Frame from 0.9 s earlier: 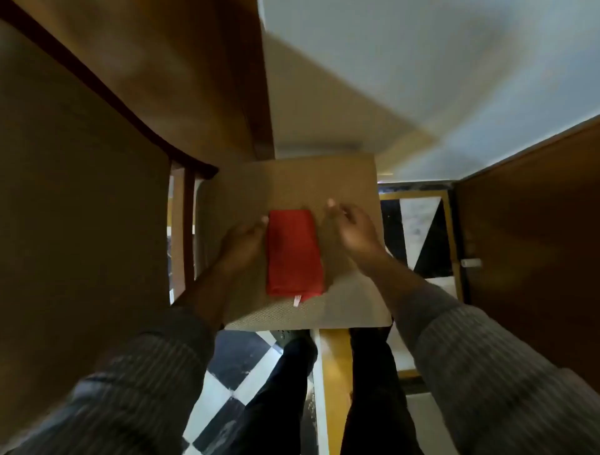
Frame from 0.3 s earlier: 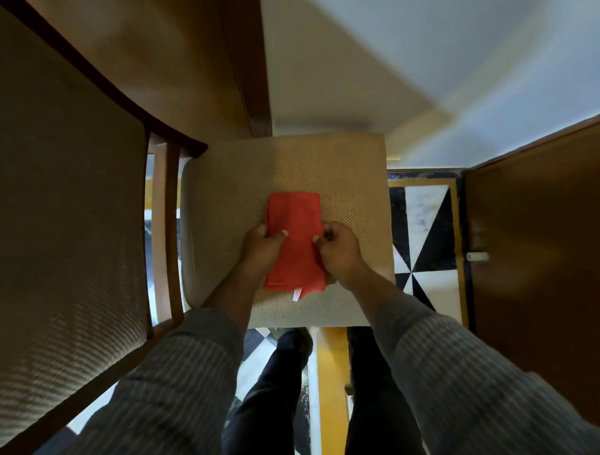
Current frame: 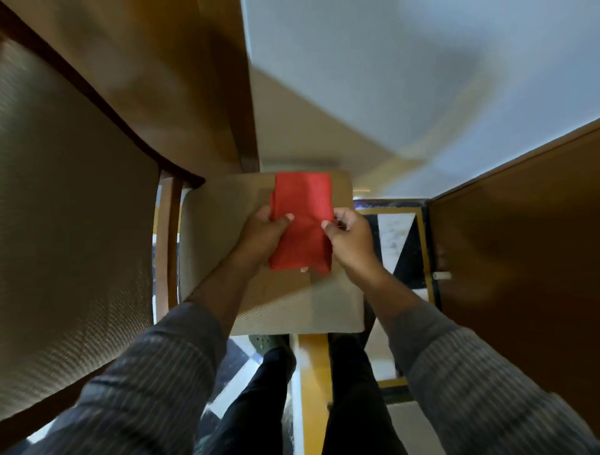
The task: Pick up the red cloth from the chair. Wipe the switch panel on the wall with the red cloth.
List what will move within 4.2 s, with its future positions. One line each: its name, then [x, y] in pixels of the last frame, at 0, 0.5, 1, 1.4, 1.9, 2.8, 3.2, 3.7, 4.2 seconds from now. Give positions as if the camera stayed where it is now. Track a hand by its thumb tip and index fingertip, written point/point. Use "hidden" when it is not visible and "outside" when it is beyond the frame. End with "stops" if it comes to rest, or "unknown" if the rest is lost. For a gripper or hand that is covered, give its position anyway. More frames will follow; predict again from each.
red cloth: [302, 221] outside hidden hidden hidden hidden hidden hidden hidden
left hand: [289, 216]/[289, 208] outside unknown
right hand: [324, 222]/[321, 214] [574, 42]/[593, 6] unknown

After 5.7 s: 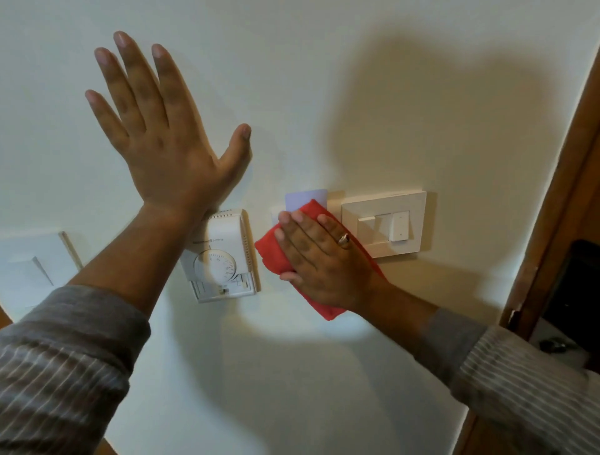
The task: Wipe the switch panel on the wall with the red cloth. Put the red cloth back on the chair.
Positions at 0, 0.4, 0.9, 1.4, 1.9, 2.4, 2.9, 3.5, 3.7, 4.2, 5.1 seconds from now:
red cloth: [314, 259] [323, 270] [312, 264] [322, 273] [327, 272] [327, 271] [317, 282] [255, 381] [205, 409] outside outside
left hand: [236, 114]/[142, 50] [241, 117]/[155, 46] [242, 118]/[158, 49] [241, 119]/[159, 49] [240, 119]/[157, 49] [239, 121]/[158, 50] [241, 124]/[161, 54] [226, 379]/[225, 364] [163, 371]/[207, 367] outside outside
right hand: [281, 261]/[282, 219] [291, 276]/[282, 238] [276, 277]/[274, 230] [295, 281]/[279, 251] [299, 279]/[282, 250] [298, 276]/[292, 236] [311, 251]/[332, 212] [257, 299]/[263, 290] [219, 315]/[229, 309] outside/[165, 442] outside

